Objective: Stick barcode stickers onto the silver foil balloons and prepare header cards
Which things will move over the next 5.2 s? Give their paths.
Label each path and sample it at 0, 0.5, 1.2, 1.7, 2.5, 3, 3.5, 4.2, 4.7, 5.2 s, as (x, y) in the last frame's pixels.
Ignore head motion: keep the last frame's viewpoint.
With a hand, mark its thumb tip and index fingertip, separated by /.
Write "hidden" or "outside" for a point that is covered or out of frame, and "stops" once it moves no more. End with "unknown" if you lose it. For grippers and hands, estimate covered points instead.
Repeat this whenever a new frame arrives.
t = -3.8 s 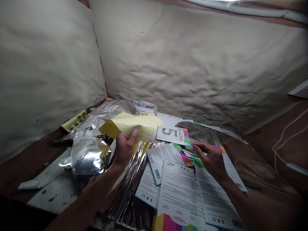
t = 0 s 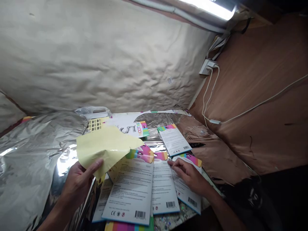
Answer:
yellow sticker backing sheet: (106, 148) (102, 140) (111, 145) (106, 146) (89, 143) (81, 144) (101, 146) (103, 148) (120, 156) (122, 154)
number 5 balloon packet: (132, 130) (132, 130) (132, 130) (132, 130) (132, 131) (160, 128) (169, 150) (170, 154) stops
balloon packet with rainbow header: (174, 140) (174, 140) (174, 140) (173, 141) (187, 130) stops
left hand: (103, 159)/(103, 148) (100, 157)/(94, 148) (111, 163)/(117, 158) (102, 157)/(107, 153) (82, 151)/(84, 145) (74, 152)/(76, 147) (96, 155)/(101, 150) (113, 164)/(117, 159) (125, 172)/(126, 174) (123, 168)/(123, 171)
right hand: (173, 169)/(173, 172) (174, 143)/(174, 145) (112, 169)/(105, 170) (173, 138)/(177, 126) (143, 127)/(146, 131) (169, 122)/(171, 121) (175, 125)/(174, 123) (112, 164)/(113, 164) (132, 172)/(129, 176) (163, 136)/(167, 138)

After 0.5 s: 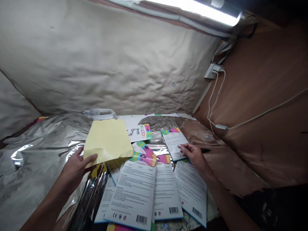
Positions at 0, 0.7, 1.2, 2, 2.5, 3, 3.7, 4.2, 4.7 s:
yellow sticker backing sheet: (108, 141) (117, 146) (112, 147) (96, 143) (90, 144) (107, 147) (109, 149) (124, 157) (126, 156)
number 5 balloon packet: (138, 133) (138, 133) (138, 133) (136, 134) (163, 131) (173, 154) (174, 159) stops
balloon packet with rainbow header: (176, 144) (176, 144) (178, 146) (192, 134) stops
left hand: (106, 157)/(101, 148) (116, 164)/(122, 160) (108, 158)/(112, 154) (90, 151)/(92, 145) (83, 152)/(85, 147) (102, 155)/(107, 150) (117, 165)/(122, 160) (129, 174)/(129, 176) (127, 170)/(127, 172)
right hand: (178, 147)/(178, 149) (117, 170)/(110, 170) (178, 142)/(182, 130) (147, 130)/(151, 134) (173, 125)/(176, 125) (179, 129)/(179, 127) (116, 165)/(118, 165) (136, 175)/(133, 178) (167, 139)/(171, 141)

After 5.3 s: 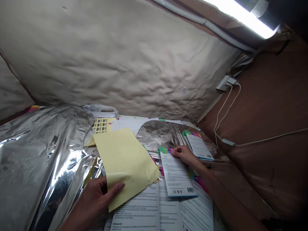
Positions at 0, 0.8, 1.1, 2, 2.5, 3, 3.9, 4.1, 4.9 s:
yellow sticker backing sheet: (125, 164) (122, 168) (120, 170) (262, 157) (289, 140) (261, 139) stops
number 5 balloon packet: (176, 173) (176, 173) (176, 173) (176, 173) (176, 173) (176, 173) (208, 162) (196, 186) (168, 183)
balloon packet with rainbow header: (198, 145) (198, 145) (198, 145) (198, 145) (198, 145) (199, 152) (203, 172) hidden hidden
balloon packet with rainbow header: (137, 210) (137, 210) (137, 210) (137, 210) (137, 210) (137, 210) (134, 223) (133, 209) hidden
balloon packet with rainbow header: hidden hidden hidden hidden hidden hidden outside outside (140, 195)
left hand: (125, 183)/(123, 188) (124, 185)/(123, 187) (124, 183)/(122, 179) unknown
right hand: (172, 152)/(174, 155) (174, 151)/(171, 150) (175, 160)/(170, 156) (264, 165)/(261, 164) (281, 142)/(282, 132) unknown

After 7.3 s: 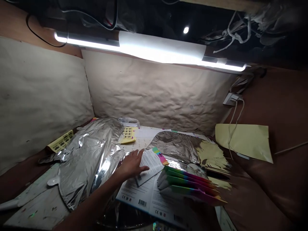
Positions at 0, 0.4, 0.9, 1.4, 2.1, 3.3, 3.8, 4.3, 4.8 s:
balloon packet with rainbow header: (136, 192) (136, 192) (136, 192) (136, 192) (126, 188) hidden hidden hidden hidden
balloon packet with rainbow header: (169, 209) (169, 209) (169, 209) (169, 209) (169, 209) (169, 209) (169, 209) (169, 209) (160, 160)
stack of balloon packets: hidden (192, 180) (156, 185) (140, 164) (119, 155) (143, 173) (146, 173) (130, 165) (123, 154)
left hand: (150, 170)/(147, 152) (148, 164)/(146, 153) (143, 213)/(143, 170) (125, 171)/(126, 165) (119, 157)/(118, 155) (137, 171)/(139, 155) (142, 176)/(144, 155) (126, 155)/(120, 143) (117, 145)/(122, 147)

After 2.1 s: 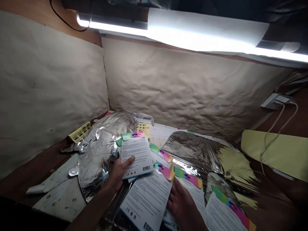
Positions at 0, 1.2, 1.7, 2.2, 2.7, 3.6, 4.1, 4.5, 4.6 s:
balloon packet with rainbow header: (190, 192) (190, 192) (190, 192) (190, 192) (181, 166) (189, 160) (194, 157) stops
stack of balloon packets: (136, 155) (164, 180) (169, 182) (151, 170) (141, 155) (157, 157) (155, 164) (154, 173) (155, 172)
white paper strip: hidden hidden hidden hidden hidden (143, 119) (148, 117) (194, 148) (180, 165)
left hand: (136, 157)/(135, 153) (160, 179)/(158, 158) (167, 187)/(167, 161) (148, 158)/(140, 143) (135, 144)/(139, 146) (155, 164)/(152, 151) (155, 164)/(152, 152) (155, 162)/(152, 152) (156, 161)/(151, 151)
right hand: (176, 180)/(166, 173) (174, 175)/(183, 155) (178, 178)/(190, 155) (157, 189)/(175, 159) (192, 188)/(184, 170) (146, 125)/(146, 122) (159, 116)/(160, 118) (214, 155)/(214, 160) (213, 174)/(213, 180)

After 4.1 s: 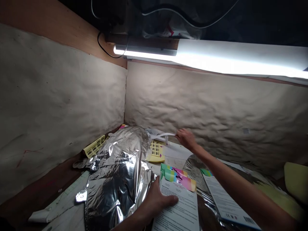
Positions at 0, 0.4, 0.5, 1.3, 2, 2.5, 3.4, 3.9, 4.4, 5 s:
stack of balloon packets: (177, 200) (176, 215) (177, 214) (185, 196) (189, 207) (189, 208) (192, 213) (182, 198) (180, 194) (177, 192)
white paper strip: (165, 135) (226, 183) (210, 208) (211, 220) outside (214, 188) (205, 183) outside outside (203, 209)
left hand: (178, 201)/(171, 181) (178, 198)/(170, 181) (179, 197)/(169, 179) (184, 205)/(168, 176) (189, 218)/(178, 191) (188, 220)/(177, 191) (190, 226)/(182, 201) (183, 201)/(177, 189) (183, 205)/(175, 191) (180, 198)/(172, 185)
right hand: (177, 135)/(178, 138) (262, 202)/(261, 208) outside outside/(224, 187) (216, 227)/(208, 207) (210, 189)/(202, 181) (200, 185)/(206, 189) (232, 197)/(223, 194) (191, 207)/(198, 224) (220, 218)/outside

